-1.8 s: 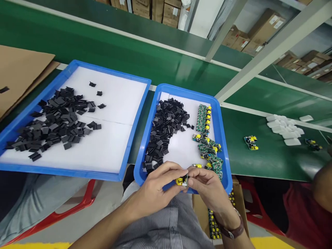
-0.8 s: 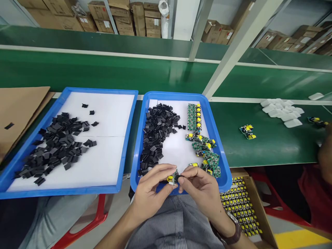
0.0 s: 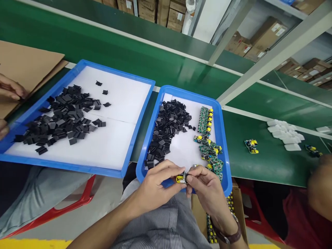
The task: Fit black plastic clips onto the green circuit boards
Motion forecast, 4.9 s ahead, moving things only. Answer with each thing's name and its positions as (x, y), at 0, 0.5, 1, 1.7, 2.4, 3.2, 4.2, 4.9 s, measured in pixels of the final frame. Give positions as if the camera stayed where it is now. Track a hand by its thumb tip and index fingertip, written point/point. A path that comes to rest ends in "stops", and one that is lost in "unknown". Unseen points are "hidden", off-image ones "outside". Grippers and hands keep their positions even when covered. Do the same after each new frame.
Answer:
green circuit board with yellow block: (181, 178) (181, 178) (178, 181) (178, 180) (178, 177) (178, 182) (187, 163) (247, 141)
black plastic clip: (186, 178) (186, 178) (185, 179) (187, 179) (191, 177) (187, 180) (196, 164) hidden
left hand: (181, 183)/(188, 170) (182, 183)/(189, 170) (182, 186)/(188, 175) (181, 183)/(192, 173) (183, 184)/(191, 168) (182, 186)/(193, 172) (186, 174)/(193, 159) (193, 168)/(201, 162)
right hand: (189, 178)/(190, 177) (189, 178)/(189, 176) (187, 181)/(189, 183) (189, 179)/(190, 184) (193, 182)/(190, 174) (187, 182)/(188, 177) (199, 169)/(201, 163) (248, 137)/(247, 132)

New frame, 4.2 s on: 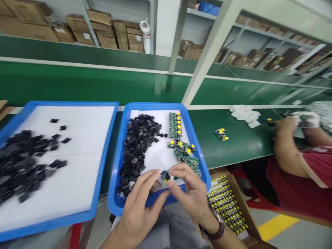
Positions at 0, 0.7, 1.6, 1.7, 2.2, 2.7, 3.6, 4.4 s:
green circuit board with yellow block: (166, 176) (219, 133) (220, 137) stops
green circuit board with yellow block: hidden (178, 175) (158, 181) (158, 181) (158, 181) (158, 181) (181, 169) (159, 189)
black plastic clip: hidden hidden (151, 154) (153, 159) (168, 199) (179, 215) (192, 169) (163, 187)
left hand: (162, 190)/(161, 173) (175, 178)/(181, 169) (145, 173)/(146, 158) (142, 170)/(147, 164) (162, 199)/(164, 205) (162, 220)/(167, 222) (183, 169)/(185, 159) (160, 196)/(160, 181)
right hand: (172, 180)/(171, 174) (215, 131)/(215, 126) (152, 157)/(143, 147) (150, 172)/(135, 163) (172, 202)/(169, 204) (183, 216)/(182, 219) (195, 172)/(195, 167) (166, 188)/(164, 191)

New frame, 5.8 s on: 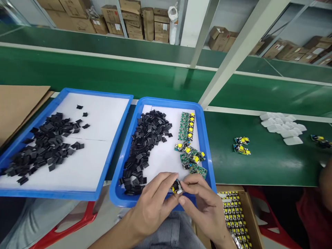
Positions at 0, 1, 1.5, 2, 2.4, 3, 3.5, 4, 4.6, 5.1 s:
green circuit board with yellow block: (177, 188) (179, 172) (180, 172) (228, 153) (231, 149) (234, 143) stops
green circuit board with yellow block: hidden hidden hidden hidden (184, 164) (157, 199) (133, 188) (131, 179) (126, 181) (133, 183)
left hand: (176, 192)/(180, 174) (172, 175)/(178, 164) (176, 175)/(178, 168) (176, 193)/(182, 187) (177, 171)/(185, 164) (151, 206)/(157, 205) (125, 196)/(131, 181) (127, 182)/(131, 172) (117, 186)/(125, 170) (127, 186)/(134, 172)
right hand: (180, 197)/(177, 190) (179, 178)/(177, 171) (184, 182)/(179, 174) (232, 148)/(238, 140) (223, 143)/(223, 134) (152, 174)/(148, 171) (153, 166)/(149, 167) (161, 163)/(153, 163) (159, 171)/(156, 170) (170, 171)/(160, 170)

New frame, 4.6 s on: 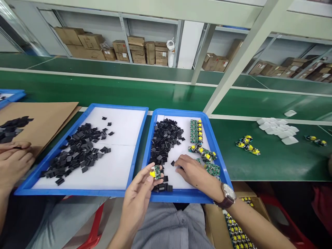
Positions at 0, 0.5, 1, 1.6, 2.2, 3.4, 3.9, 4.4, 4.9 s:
green circuit board with yellow block: (156, 172) (163, 173) (179, 173) (186, 177) (187, 181) (186, 183) (188, 184) (187, 183) (186, 180)
black plastic clip: (181, 167) (180, 168) (189, 176) (189, 178) (188, 182) (187, 183) (190, 183) (188, 183) (187, 181)
left hand: (151, 175)/(153, 164) (159, 174)/(161, 165) (176, 177)/(176, 166) (185, 187)/(185, 172) (185, 189)/(188, 177) (183, 189)/(190, 180) (186, 192)/(190, 180) (183, 189)/(191, 180) (185, 188)/(188, 175)
right hand: (177, 169)/(174, 169) (187, 169)/(178, 169) (192, 178)/(191, 177) (191, 181)/(191, 180) (191, 184)/(192, 185) (190, 186)/(190, 187) (192, 186)/(193, 186) (188, 184)/(189, 187) (189, 181)/(190, 185)

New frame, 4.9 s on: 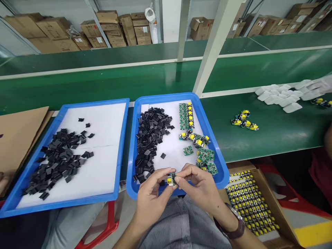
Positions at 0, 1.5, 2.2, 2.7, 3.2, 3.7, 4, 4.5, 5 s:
green circuit board with yellow block: (171, 179) (169, 181) (223, 140) (235, 120) stops
green circuit board with yellow block: (188, 151) (188, 151) (188, 151) (188, 151) (188, 151) (184, 155) (182, 158) (178, 162) (180, 162)
black plastic clip: hidden hidden hidden hidden hidden (173, 132) (195, 146) (188, 182) (198, 174)
left hand: (174, 184)/(174, 171) (168, 186)/(167, 172) (174, 183)/(174, 169) (183, 175)/(185, 164) (181, 169)/(189, 169) (184, 171)/(187, 158) (184, 163)/(191, 161) (184, 185)/(192, 188) (178, 169)/(183, 154)
right hand: (177, 178)/(178, 181) (173, 189)/(167, 184) (228, 142)/(223, 143) (229, 120)/(230, 114) (173, 134)/(170, 133) (174, 129)/(172, 132) (201, 147)/(197, 147) (194, 183)/(191, 183) (202, 176)/(201, 170)

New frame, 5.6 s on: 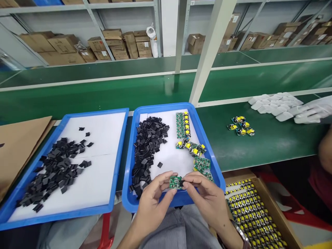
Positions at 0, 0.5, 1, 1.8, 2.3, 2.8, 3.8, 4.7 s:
left hand: (173, 189)/(174, 173) (174, 191)/(177, 179) (175, 192)/(179, 182) (173, 190)/(179, 183) (176, 191)/(180, 182) (175, 191)/(179, 184) (174, 191)/(177, 181) (175, 193)/(180, 185)
right hand: (186, 184)/(184, 183) (183, 185)/(179, 187) (182, 184)/(180, 187) (183, 188)/(181, 190) (185, 186)/(179, 185) (183, 185)/(178, 180) (180, 188)/(178, 185) (181, 186)/(180, 183)

